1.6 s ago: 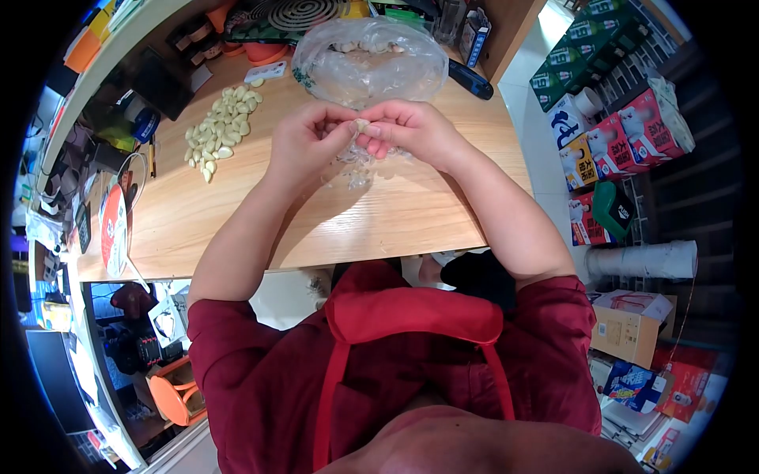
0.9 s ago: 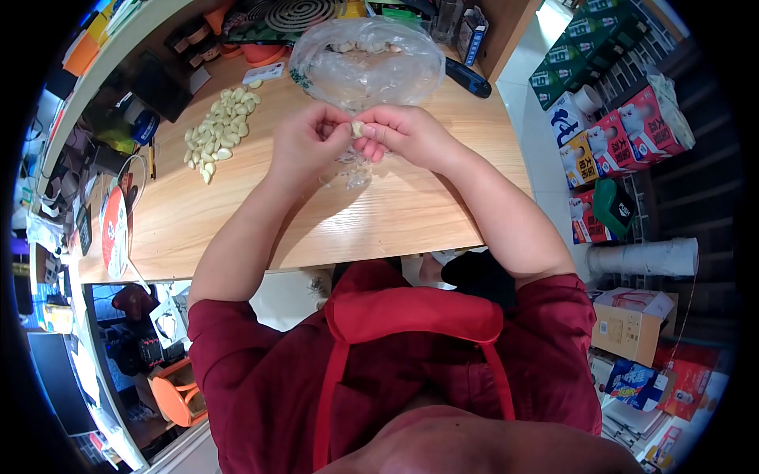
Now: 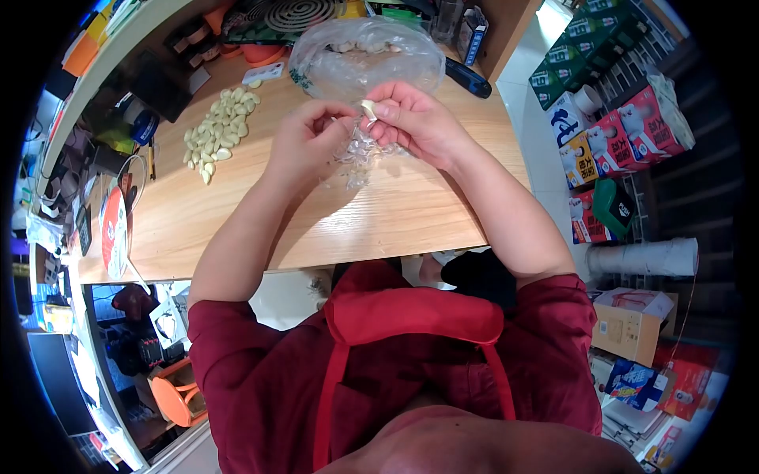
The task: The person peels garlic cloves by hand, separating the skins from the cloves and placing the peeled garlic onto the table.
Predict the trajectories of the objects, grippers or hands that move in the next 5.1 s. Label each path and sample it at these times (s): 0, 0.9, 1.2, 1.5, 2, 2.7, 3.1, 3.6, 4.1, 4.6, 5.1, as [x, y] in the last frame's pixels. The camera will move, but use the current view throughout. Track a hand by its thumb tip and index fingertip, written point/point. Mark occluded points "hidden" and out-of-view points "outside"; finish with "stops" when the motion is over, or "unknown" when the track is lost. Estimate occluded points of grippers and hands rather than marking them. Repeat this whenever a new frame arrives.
pale garlic clove: [369, 109] [360, 120] [359, 122] [357, 124] [358, 125] [364, 120] [358, 123] [357, 122] [359, 124] [360, 118] [358, 128]
left hand: [350, 123]/[354, 113] [349, 123]/[351, 116] [349, 123]/[352, 118] [348, 124]/[350, 121] [347, 123]/[349, 121] [346, 121]/[350, 111] [345, 125]/[351, 119] [344, 121]/[346, 117] [343, 123]/[342, 122] [342, 123]/[346, 116] [351, 127]/[350, 120]
right hand: [380, 106]/[369, 103] [365, 118]/[364, 116] [365, 122]/[363, 118] [364, 125]/[362, 119] [367, 127]/[364, 122] [376, 112]/[361, 116] [369, 118]/[360, 119] [367, 119]/[359, 119] [359, 136]/[358, 123] [365, 126]/[364, 115] [368, 135]/[365, 122]

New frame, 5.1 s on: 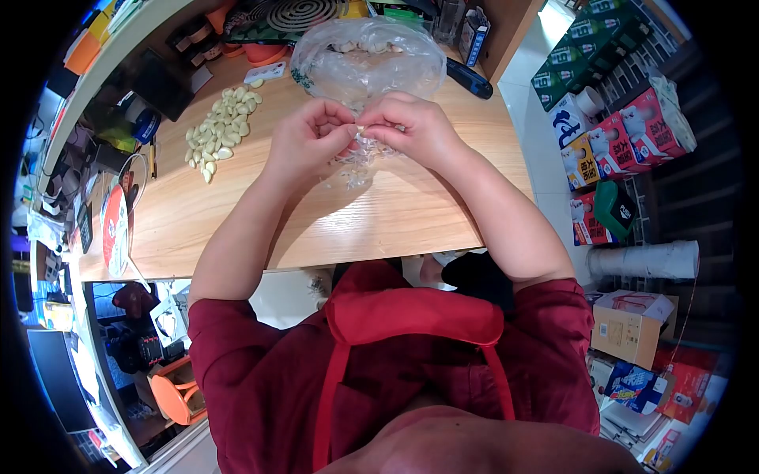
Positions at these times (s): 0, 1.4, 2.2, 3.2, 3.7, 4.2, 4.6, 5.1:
pale garlic clove: [359, 128] [368, 115] [363, 130] [359, 143] [373, 109] [365, 123] [377, 105] [361, 125]
left hand: [352, 127]/[351, 120] [338, 124]/[342, 114] [352, 134]/[350, 126] [350, 139]/[348, 127] [339, 125]/[347, 119] [350, 129]/[351, 118] [336, 116]/[338, 109] [367, 137]/[362, 134]
right hand: [369, 135]/[366, 122] [371, 129]/[369, 112] [372, 136]/[363, 122] [371, 148]/[362, 134] [377, 121]/[374, 106] [371, 129]/[367, 117] [384, 105]/[375, 96] [368, 123]/[370, 122]

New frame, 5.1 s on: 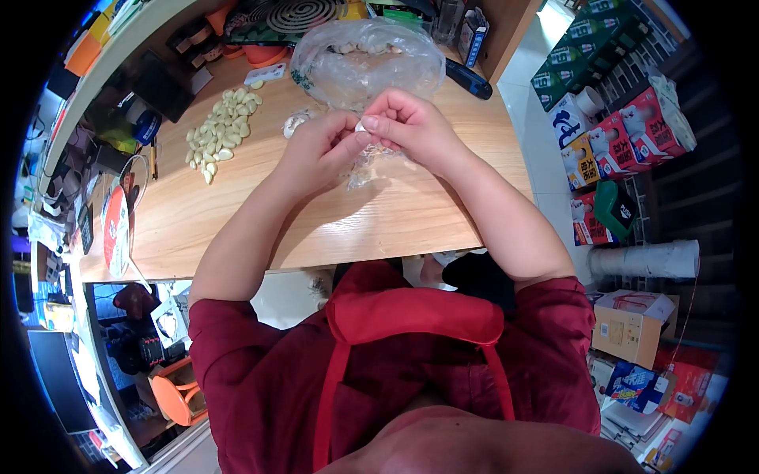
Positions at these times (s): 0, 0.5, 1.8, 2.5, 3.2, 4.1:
pale garlic clove: [361, 126] [362, 130] [363, 132] [364, 119] [358, 126] [377, 107]
left hand: [367, 138]/[362, 135] [366, 139]/[368, 143] [355, 124]/[360, 150] [354, 127]/[356, 122] [336, 131]/[338, 134] [315, 113]/[327, 103]
right hand: [367, 124]/[369, 123] [369, 127]/[369, 124] [367, 124]/[375, 133] [367, 129]/[371, 120] [368, 129]/[363, 126] [382, 110]/[365, 90]

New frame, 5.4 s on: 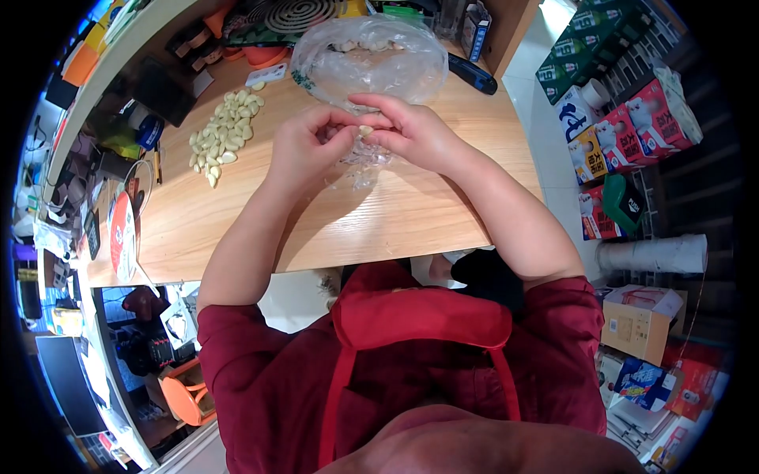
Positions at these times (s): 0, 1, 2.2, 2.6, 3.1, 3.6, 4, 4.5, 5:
pale garlic clove: [365, 130] [386, 92] hidden hidden hidden hidden hidden hidden hidden
partial garlic bulb: hidden hidden [337, 125] [359, 143] [347, 140] hidden hidden hidden hidden
left hand: [352, 131]/[352, 124] [344, 127]/[356, 120] [346, 133]/[348, 106] [371, 161]/[374, 110] [368, 150]/[371, 108] [320, 127]/[321, 121] [334, 126]/[335, 107] [335, 142]/[339, 130] [328, 173]/[331, 170]
right hand: [370, 137]/[355, 100] [390, 99]/[378, 86] [360, 137]/[369, 138] [355, 145]/[370, 152] [361, 122]/[360, 147] [378, 119]/[358, 112] [374, 127]/[364, 118] [368, 120]/[370, 118] [265, 126]/[254, 119]

